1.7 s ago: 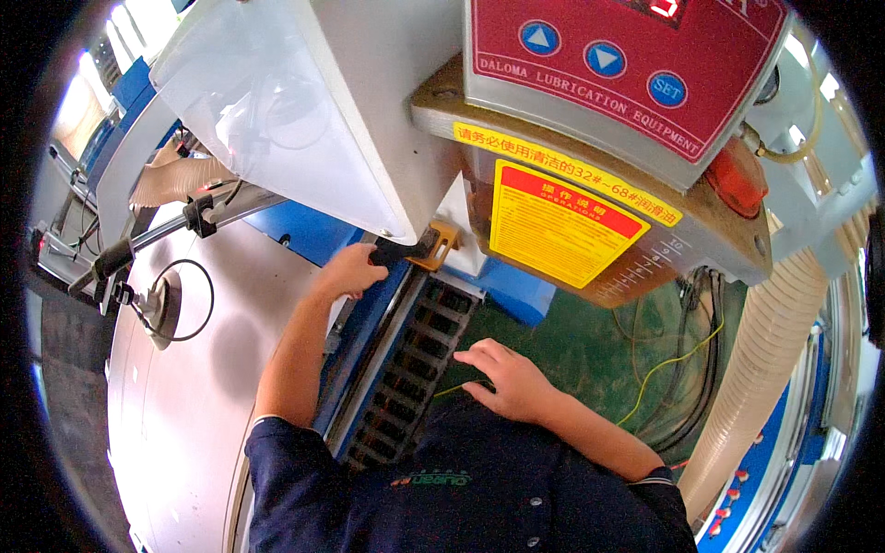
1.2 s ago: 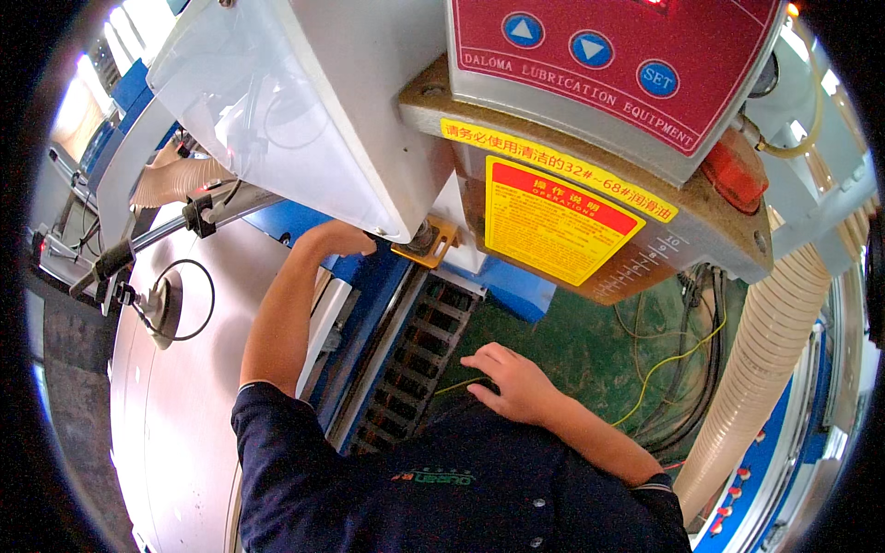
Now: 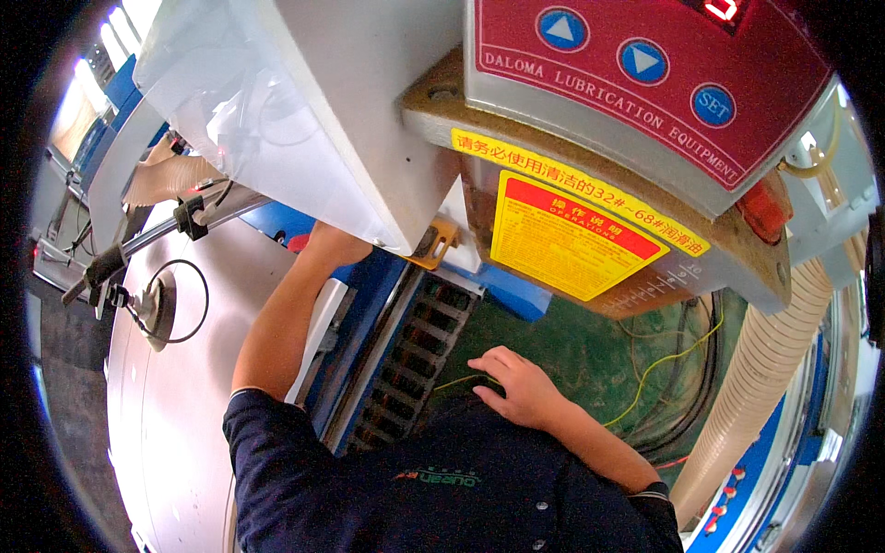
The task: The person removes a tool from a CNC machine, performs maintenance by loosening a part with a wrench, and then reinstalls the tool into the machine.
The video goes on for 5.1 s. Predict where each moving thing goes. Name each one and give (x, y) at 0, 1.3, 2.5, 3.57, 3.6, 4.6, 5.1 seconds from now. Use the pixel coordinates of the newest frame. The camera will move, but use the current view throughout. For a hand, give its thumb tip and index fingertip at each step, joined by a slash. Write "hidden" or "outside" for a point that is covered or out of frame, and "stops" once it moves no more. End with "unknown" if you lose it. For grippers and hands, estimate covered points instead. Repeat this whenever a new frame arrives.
red-handled collet wrench: (325, 241) (329, 259) (327, 256) (327, 265) (329, 263) (367, 249) (367, 252)
left hand: (371, 223)/(386, 200) (366, 243)/(371, 223) (378, 238)/(381, 212) (382, 242)/(379, 211) (384, 243)/(382, 211) (379, 257)/(365, 240) (356, 264)/(347, 268)
right hand: (479, 391)/(474, 366) (487, 388)/(483, 362) (489, 389)/(485, 363) (465, 371)/(459, 346) (461, 366)/(456, 342) (449, 382)/(438, 362) (359, 314)/(336, 285)

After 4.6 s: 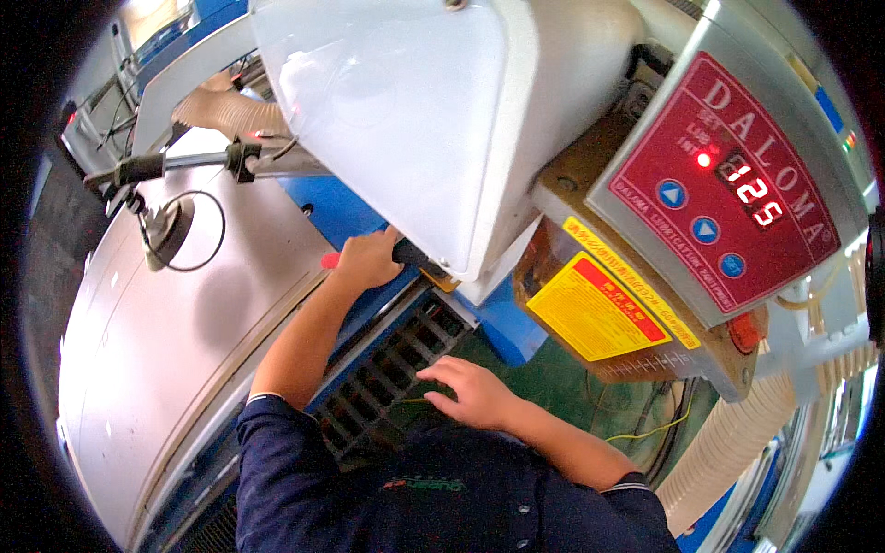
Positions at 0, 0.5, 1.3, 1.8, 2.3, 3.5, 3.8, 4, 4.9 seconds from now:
left hand: (396, 262)/(388, 242) (373, 261)/(363, 263) (368, 262)/(364, 262) (367, 257)/(363, 260) (372, 261)/(366, 262) (367, 259)/(359, 260) (360, 253)/(352, 251) (355, 255)/(349, 259) (353, 262)/(350, 268)
right hand: (431, 397)/(426, 376) (368, 309)/(356, 276) (373, 266)/(357, 231) (373, 265)/(355, 227) (377, 276)/(360, 230) (377, 271)/(362, 228) (371, 265)/(358, 226) (369, 261)/(364, 236) (366, 256)/(369, 257)

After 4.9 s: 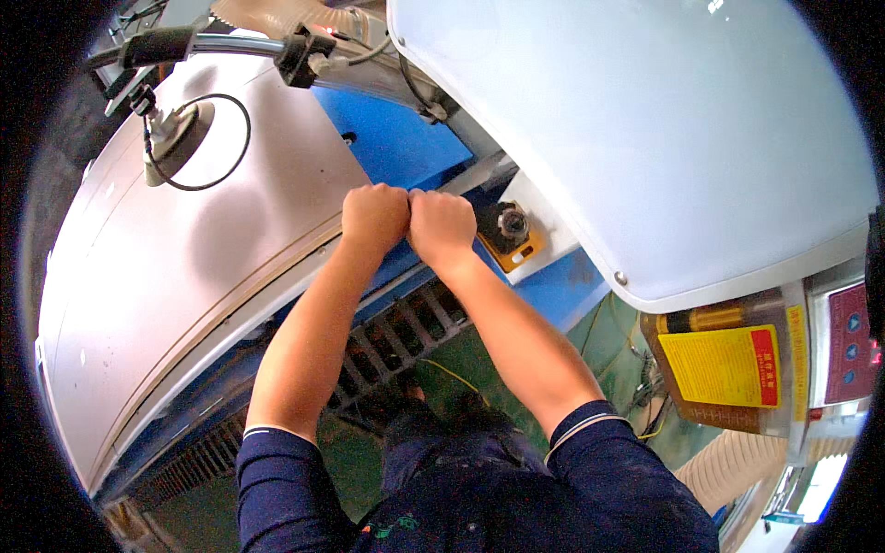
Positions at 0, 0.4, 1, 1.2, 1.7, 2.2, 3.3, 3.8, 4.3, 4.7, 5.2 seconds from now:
red-handled collet wrench: (437, 214) (436, 212) (435, 205) (435, 208) (432, 207) (433, 222) (435, 212) (430, 201) (438, 381) (534, 386) (511, 362)
left hand: (397, 208)/(392, 214) (395, 202)/(390, 210) (393, 193)/(388, 200) (393, 198)/(387, 207) (389, 194)/(385, 201) (393, 215)/(389, 220) (398, 197)/(390, 205) (392, 188)/(386, 190) (365, 352)/(357, 329) (513, 243)/(483, 200) (508, 238)/(495, 199)
right hand: (418, 205)/(419, 207) (414, 201)/(418, 205) (414, 193)/(416, 200) (412, 201)/(414, 205) (412, 198)/(414, 202) (416, 214)/(417, 218) (418, 206)/(416, 201) (412, 195)/(413, 197) (419, 382)/(431, 376) (516, 381)/(522, 387) (502, 382)/(505, 387)

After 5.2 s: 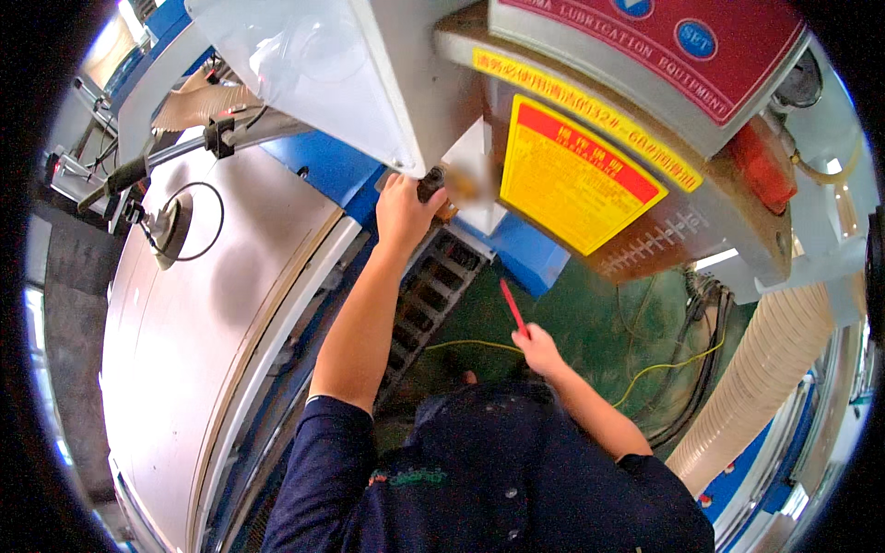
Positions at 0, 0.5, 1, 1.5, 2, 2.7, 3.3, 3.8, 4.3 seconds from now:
red-handled collet wrench: (514, 310) (484, 282) (480, 297) (489, 298) (471, 238) (389, 256) (469, 276) (476, 198) (473, 192)
left hand: (444, 196)/(420, 169) (438, 195)/(425, 177) (445, 191)/(429, 178) (445, 191)/(427, 179) (447, 189)/(419, 165) (382, 285)/(365, 271) (475, 327)/(463, 309) (451, 195)/(420, 171) (450, 196)/(428, 172)
right hand: (512, 332)/(519, 336) (481, 308)/(487, 318) (476, 321)/(482, 328) (485, 324)/(493, 326) (482, 277)/(497, 267) (386, 261)/(385, 257) (461, 299)/(461, 292) (474, 209)/(482, 198) (470, 203)/(478, 192)

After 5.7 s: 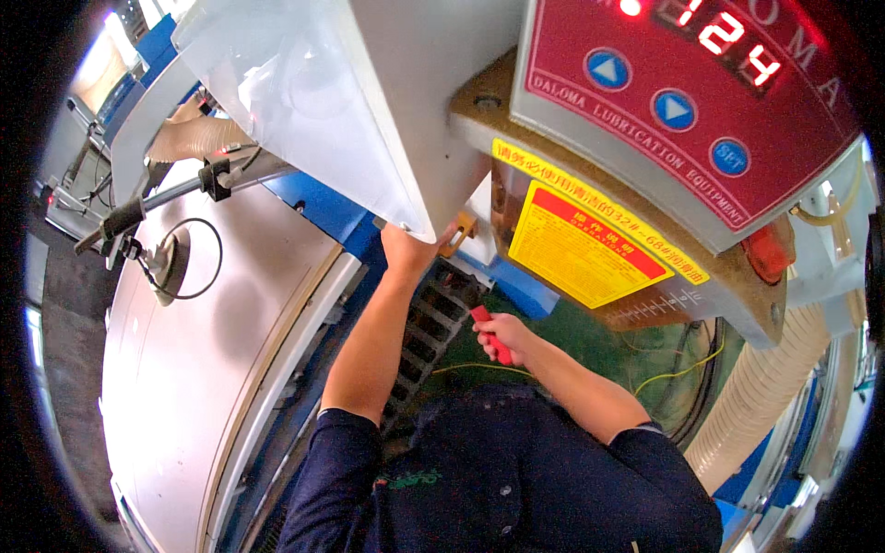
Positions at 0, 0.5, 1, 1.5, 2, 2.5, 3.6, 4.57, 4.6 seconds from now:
red-handled collet wrench: (483, 319) (451, 262) (456, 266) (484, 309) (486, 306) (409, 283) (376, 235) stops
left hand: (448, 225)/(427, 204) (446, 227)/(422, 205) (444, 224)/(418, 208) (442, 225)/(424, 213) (442, 235)/(405, 207) (382, 304)/(386, 293) (332, 263)/(334, 244) (337, 264)/(339, 249) (339, 264)/(339, 250)
right hand: (474, 325)/(475, 328) (447, 276)/(453, 281) (457, 280)/(464, 283) (486, 320)/(494, 327) (490, 320)/(491, 326) (394, 290)/(397, 288) (358, 243)/(352, 244) stops

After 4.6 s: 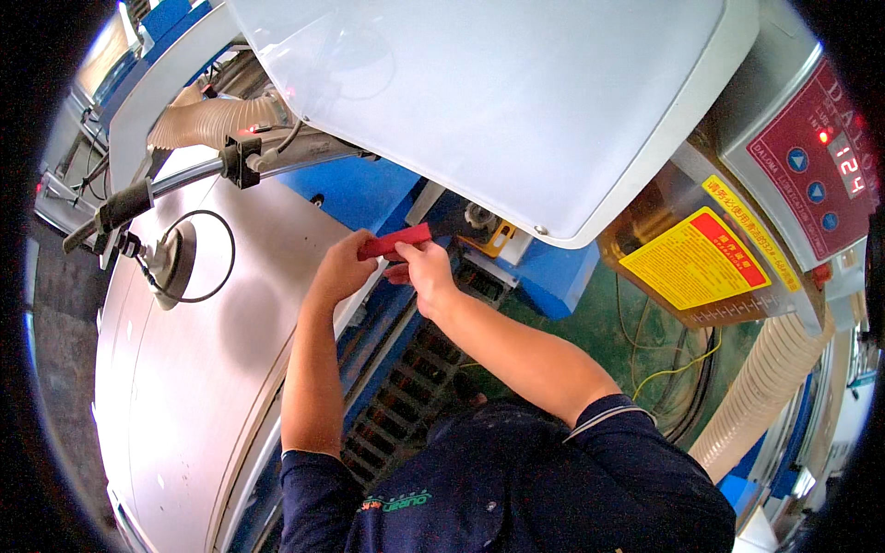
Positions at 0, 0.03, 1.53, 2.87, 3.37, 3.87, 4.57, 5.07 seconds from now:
red-handled collet wrench: (418, 235) (418, 235) (412, 239) (517, 268) (518, 264) (532, 240) (572, 285) (574, 302)
left hand: (371, 259)/(372, 244) (373, 260)/(373, 245) (377, 251)/(371, 246) (460, 489)/(459, 499) (455, 422)/(458, 426) (458, 249)/(438, 238) (491, 230)/(464, 195) (493, 242)/(470, 195)
right hand: (400, 243)/(394, 243) (401, 244)/(394, 244) (385, 240)/(385, 240) (528, 286)/(507, 279) (544, 291)/(518, 281) (571, 248)/(553, 242) (592, 304)/(582, 294) (591, 320)/(584, 310)

